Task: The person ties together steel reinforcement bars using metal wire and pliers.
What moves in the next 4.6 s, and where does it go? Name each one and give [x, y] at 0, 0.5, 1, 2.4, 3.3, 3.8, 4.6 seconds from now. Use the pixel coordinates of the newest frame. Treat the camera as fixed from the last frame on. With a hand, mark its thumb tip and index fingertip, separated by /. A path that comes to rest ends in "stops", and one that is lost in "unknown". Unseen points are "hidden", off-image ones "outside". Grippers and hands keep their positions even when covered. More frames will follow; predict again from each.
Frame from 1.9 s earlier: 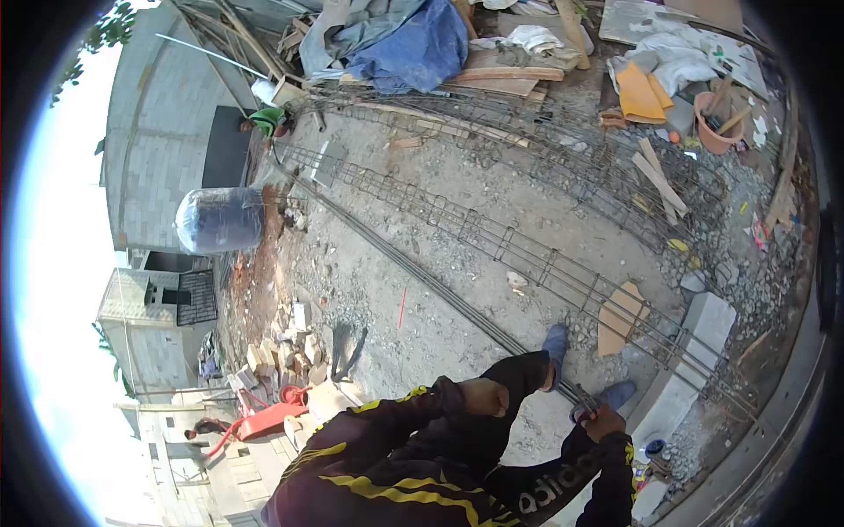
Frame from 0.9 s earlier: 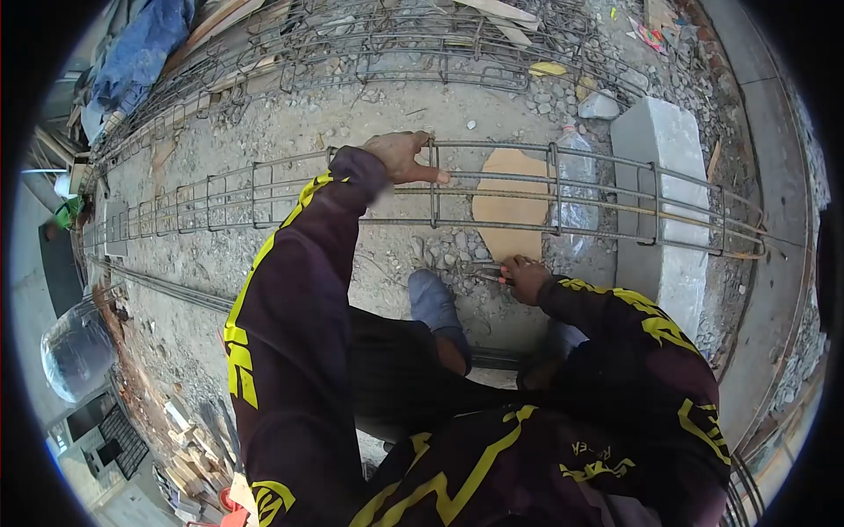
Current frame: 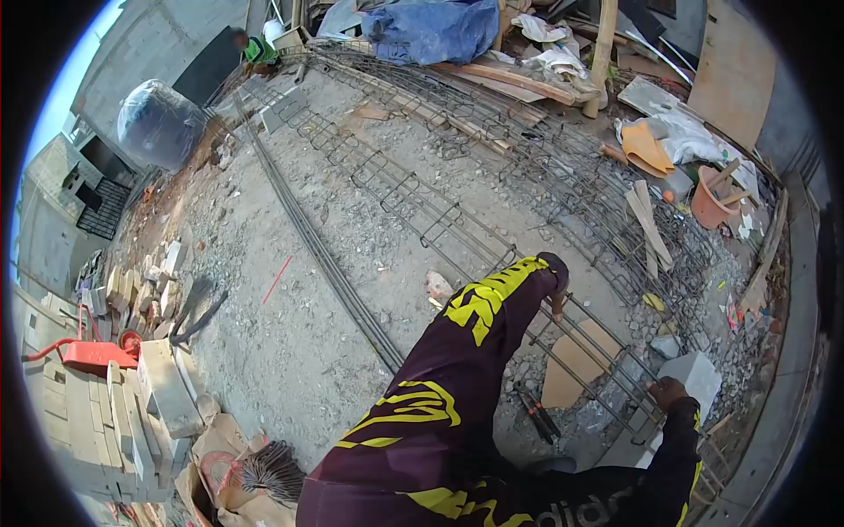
long rebar cage with stirrups: [494, 263] [500, 261] [577, 293] [521, 235] [607, 349] [586, 350] [589, 354]
left hand: [558, 326]/[552, 298] [562, 317]/[546, 287] [599, 284]/[561, 265] [591, 289]/[556, 272] [526, 337]/[521, 314] [579, 288]/[579, 285] [541, 289]/[546, 284]
right hand: [648, 387]/[662, 384] [661, 377]/[669, 400] [691, 374]/[698, 396] [674, 376]/[684, 386] [638, 429]/[639, 421] [663, 459]/[647, 450] outside

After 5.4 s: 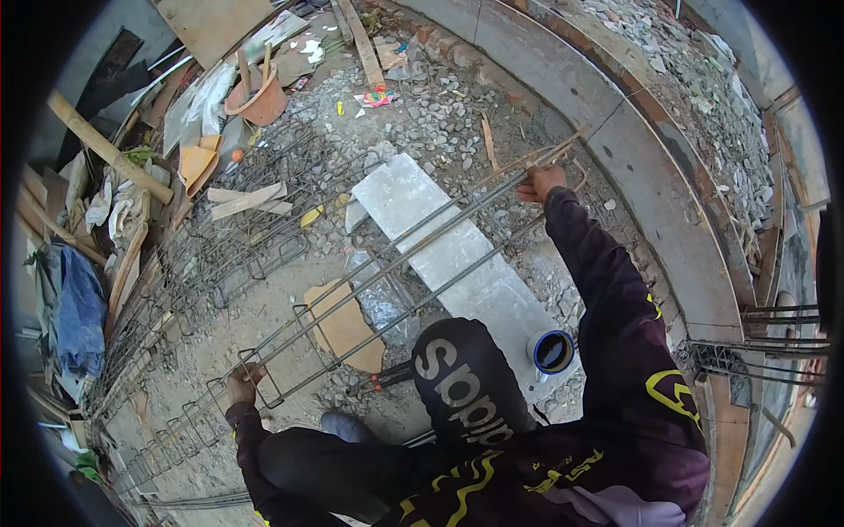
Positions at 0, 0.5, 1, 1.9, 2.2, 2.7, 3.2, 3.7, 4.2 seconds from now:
long rebar cage with stirrups: [316, 336] [263, 374] [259, 380] [241, 397] [250, 384] [325, 325] [318, 330] [316, 335] [303, 343]
left hand: [263, 373]/[254, 367] [248, 382]/[240, 375] [236, 378]/[238, 383] [224, 397]/[227, 390] [229, 405]/[231, 403] [226, 411]/[228, 405] [225, 414]/[226, 409] [230, 419]/[232, 414] [238, 410]/[246, 413]
right hand: [526, 163]/[526, 174] [545, 152]/[536, 161] [567, 162]/[557, 165] [539, 157]/[528, 156] [560, 171]/[548, 173] [541, 199]/[526, 200] [586, 175]/[578, 178] [586, 170]/[583, 174] [594, 165]/[592, 168]

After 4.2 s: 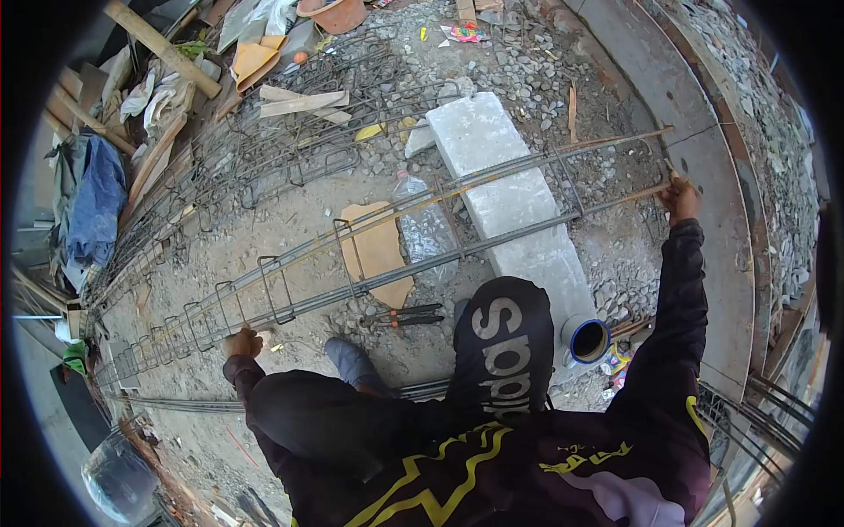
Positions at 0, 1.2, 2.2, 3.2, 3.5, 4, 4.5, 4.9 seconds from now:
long rebar cage with stirrups: [336, 263] [370, 248] [281, 288] [305, 279] [349, 259] stops
thin metal tie wire: hidden hidden hidden hidden [455, 298] [467, 293] [451, 272] [451, 265]
left hand: [243, 320]/[250, 324] [463, 259]/[453, 263] [450, 256]/[452, 253] [460, 260]/[452, 263] [464, 261]/[454, 260] [458, 247]/[446, 266] [449, 237]/[451, 244] [448, 238]/[452, 251]
right hand: [675, 175]/[672, 177] [671, 174]/[666, 174] [417, 328]/[415, 315] [420, 300]/[418, 299] [457, 308]/[449, 293] [475, 304]/[472, 295] [459, 275]/[474, 278] [462, 269]/[479, 261]

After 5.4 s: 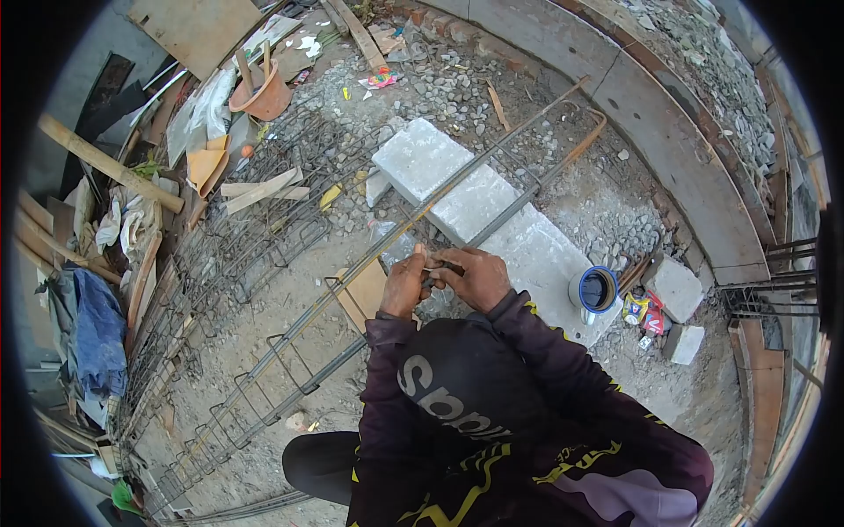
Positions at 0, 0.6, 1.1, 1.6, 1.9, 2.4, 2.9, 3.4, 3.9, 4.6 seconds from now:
thin metal tie wire: [433, 267] [447, 270] [449, 267] [463, 283] [457, 271] [446, 253] [448, 253] [476, 262] [475, 256] [462, 260]
left hand: [418, 243]/[435, 264] [442, 252]/[439, 274] [442, 252]/[440, 271] [446, 254]/[439, 272] stops
right hand: [443, 271]/[440, 257] [452, 277]/[454, 265] [452, 276]/[451, 265] [471, 292]/[471, 279] [477, 278]/[474, 274] [460, 241]/[452, 239] [452, 244]/[455, 238] [477, 246]/[479, 239] [492, 273]/[499, 240] [489, 259]/[476, 258]

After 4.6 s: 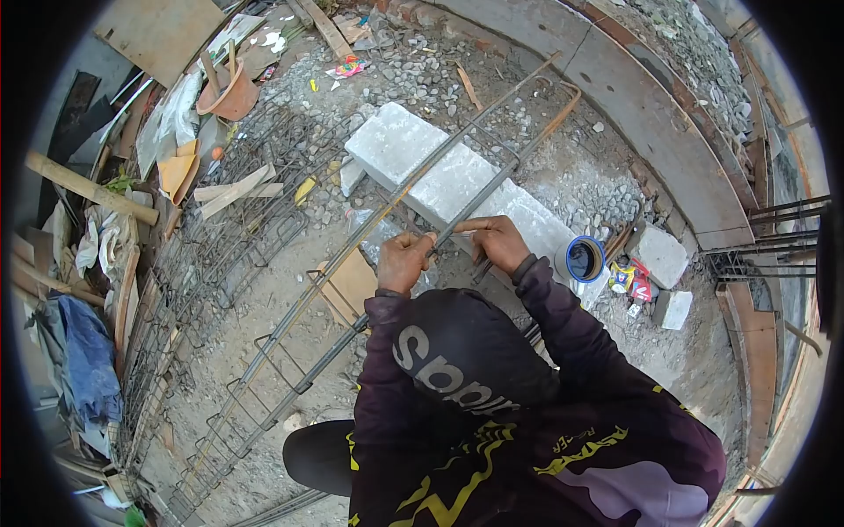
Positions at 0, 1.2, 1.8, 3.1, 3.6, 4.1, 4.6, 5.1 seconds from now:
long rebar cage with stirrups: [338, 299] [333, 302] [331, 304] [336, 305] [303, 351] [339, 313] [333, 312] [330, 311]
pliers with black and orange handles: hidden hidden hidden hidden [375, 359] [385, 342] [534, 365] [521, 250]
thin metal tie wire: [446, 240] [423, 246] [434, 252] [465, 261] [484, 267] stops
left hand: [431, 236]/[425, 256] [412, 223]/[425, 245] [424, 238]/[426, 250] [415, 231]/[426, 248] [412, 231]/[422, 244] [423, 225]/[434, 237] [403, 224]/[426, 242] [400, 223]/[426, 244]
right hand: [473, 237]/[459, 237] [426, 256]/[432, 238] [441, 251]/[448, 248] [464, 253]/[459, 271] [387, 344]/[395, 353] [403, 343]/[414, 339] [511, 360]/[512, 351] [548, 302]/[542, 276]

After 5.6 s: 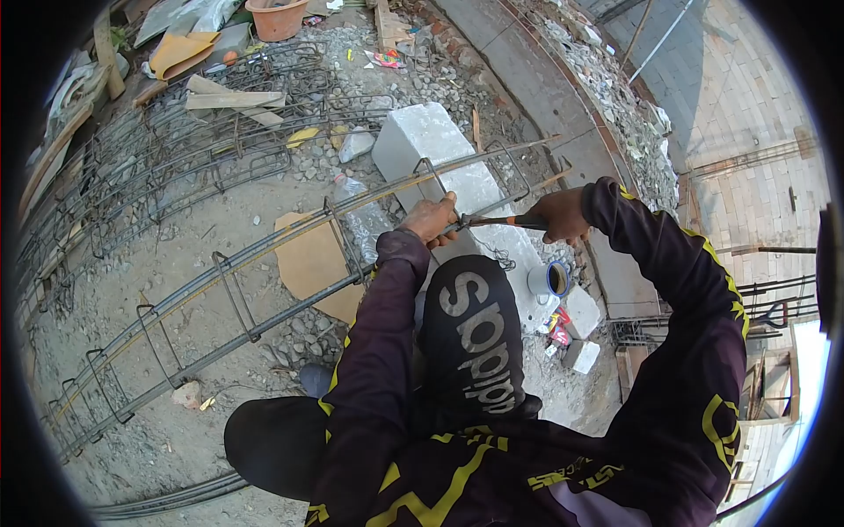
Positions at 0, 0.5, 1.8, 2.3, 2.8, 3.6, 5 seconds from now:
long rebar cage with stirrups: [316, 254] [315, 255] [363, 235] [350, 234] [332, 246] [311, 259] [317, 262]
pliers with black and orange handles: [509, 221] [511, 245] [467, 271] [468, 276] [498, 269] [498, 265] [486, 182]
right hand: [551, 239]/[545, 233] [531, 277]/[547, 280] [480, 305]/[484, 297] [476, 301]/[482, 292] [519, 312]/[501, 304] [516, 291]/[519, 314] [512, 152]/[500, 142]

